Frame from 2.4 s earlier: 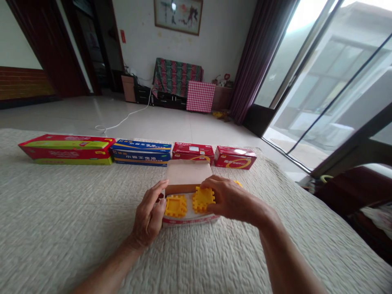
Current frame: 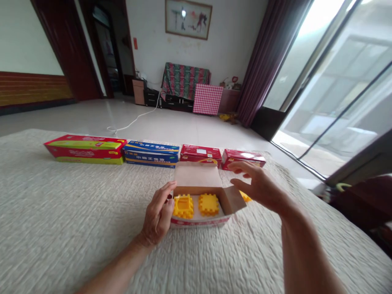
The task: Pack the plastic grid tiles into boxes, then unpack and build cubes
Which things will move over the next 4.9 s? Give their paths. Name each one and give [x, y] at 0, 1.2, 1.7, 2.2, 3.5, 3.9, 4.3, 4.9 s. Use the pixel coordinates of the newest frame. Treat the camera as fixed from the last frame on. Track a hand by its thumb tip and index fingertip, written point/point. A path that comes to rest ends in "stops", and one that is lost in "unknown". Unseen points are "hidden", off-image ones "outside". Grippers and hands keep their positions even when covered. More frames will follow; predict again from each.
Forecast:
yellow solid plastic tile: hidden [248, 182] [212, 199] [209, 201] stops
yellow open-frame plastic tile: hidden hidden hidden hidden [245, 195] [249, 178] [184, 203] [182, 203]
right hand: [233, 182]/[226, 170] [245, 188]/[240, 176] [214, 209]/[205, 194] [234, 183]/[226, 173] [248, 205]/[238, 190] [246, 187]/[242, 172] [193, 210]/[186, 192] [245, 186]/[237, 175]

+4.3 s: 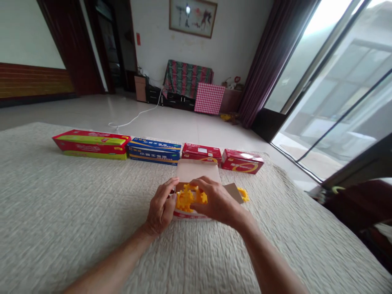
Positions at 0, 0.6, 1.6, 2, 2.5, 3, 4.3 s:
yellow open-frame plastic tile: hidden [242, 193] [231, 177] [214, 194] [210, 195] [210, 195] hidden
yellow open-frame plastic tile: hidden hidden hidden hidden [241, 195] [243, 191] [184, 195]
left hand: [173, 195]/[179, 180] [173, 195]/[179, 181] [173, 195]/[179, 181] [173, 195]/[179, 181] [173, 195]/[179, 181] [173, 195]/[179, 181] [166, 189]/[162, 174]
right hand: [194, 204]/[188, 187] [243, 184]/[236, 173] [233, 186]/[228, 171] [217, 203]/[211, 189] [250, 194]/[240, 181] [242, 196]/[238, 188] [242, 187]/[242, 176]

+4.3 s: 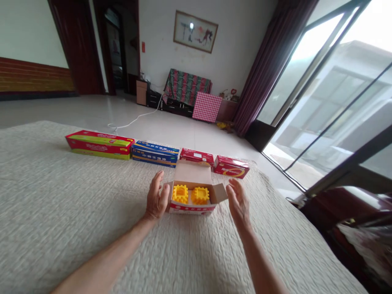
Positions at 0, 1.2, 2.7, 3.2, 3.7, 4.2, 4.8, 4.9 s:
left hand: [166, 185]/[163, 173] [175, 189]/[170, 175] [177, 189]/[180, 184] [177, 192]/[181, 186] [176, 193]/[182, 188] [177, 190]/[180, 188] [176, 190]/[179, 183] [177, 190]/[178, 181]
right hand: [228, 185]/[229, 178] [213, 197]/[214, 181] [209, 197]/[207, 190] [210, 198]/[207, 192] [212, 197]/[207, 192] [210, 197]/[207, 192] [207, 211]/[207, 194] [208, 210]/[209, 194]

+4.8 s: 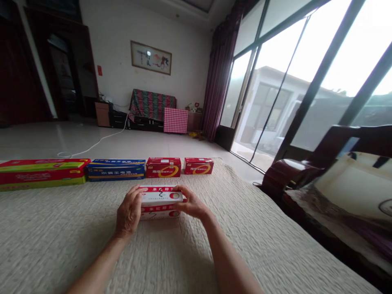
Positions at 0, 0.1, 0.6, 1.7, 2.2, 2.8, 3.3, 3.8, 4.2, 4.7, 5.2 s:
red and white cardboard box: [159, 202] [160, 200] [161, 203] [131, 260] [134, 260] [133, 259] [132, 253] [132, 248] stops
left hand: [139, 195]/[143, 190] [140, 195]/[142, 188] [141, 196]/[143, 189] [94, 265]/[102, 238] [98, 264]/[103, 237] [100, 264]/[103, 238] [102, 264]/[99, 235] [97, 257]/[103, 228] [102, 260]/[106, 227] [105, 254]/[108, 224] [105, 253]/[109, 224]
right hand: [174, 207]/[173, 192] [175, 206]/[175, 191] [171, 204]/[176, 188] [154, 263]/[164, 220] [155, 259]/[164, 216] [155, 261]/[165, 216] [157, 251]/[166, 215] [158, 244]/[166, 213] [160, 244]/[166, 211] [159, 238]/[166, 209] [158, 240]/[166, 209]

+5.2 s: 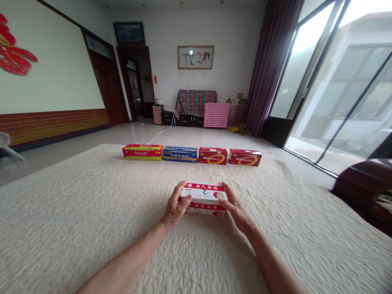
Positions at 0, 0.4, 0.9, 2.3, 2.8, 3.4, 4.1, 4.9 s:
left hand: [190, 195]/[187, 182] [189, 194]/[186, 182] [191, 199]/[189, 182] [190, 201]/[187, 180] [192, 200]/[185, 180] [181, 191]/[179, 179] [183, 194]/[188, 190] [183, 188]/[185, 182]
right hand: [221, 196]/[222, 182] [220, 203]/[222, 182] [222, 202]/[222, 182] [220, 196]/[220, 182] [229, 186]/[227, 191] [221, 193]/[222, 185] [232, 193]/[236, 182] [222, 192]/[223, 184]

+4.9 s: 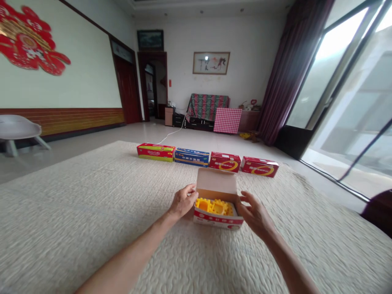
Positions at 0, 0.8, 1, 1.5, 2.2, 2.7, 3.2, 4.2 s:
red and white cardboard box: [217, 210] [192, 183] [190, 184] [196, 185] [197, 181] [197, 177] [196, 178] [199, 173]
white paper liner: hidden hidden hidden hidden hidden [194, 202] [195, 203] [196, 177]
left hand: [195, 193]/[196, 186] [177, 173]/[178, 172] [177, 174]/[178, 173] [182, 183]/[180, 182] [183, 179]/[182, 175] [180, 175]/[181, 171] [181, 174]/[180, 174] [182, 169]/[181, 172]
right hand: [237, 202]/[236, 193] [210, 180]/[210, 177] [208, 184]/[208, 181] [214, 187]/[213, 184] [213, 184]/[217, 182] [211, 182]/[214, 176] [219, 200]/[218, 196] [210, 179]/[207, 173]

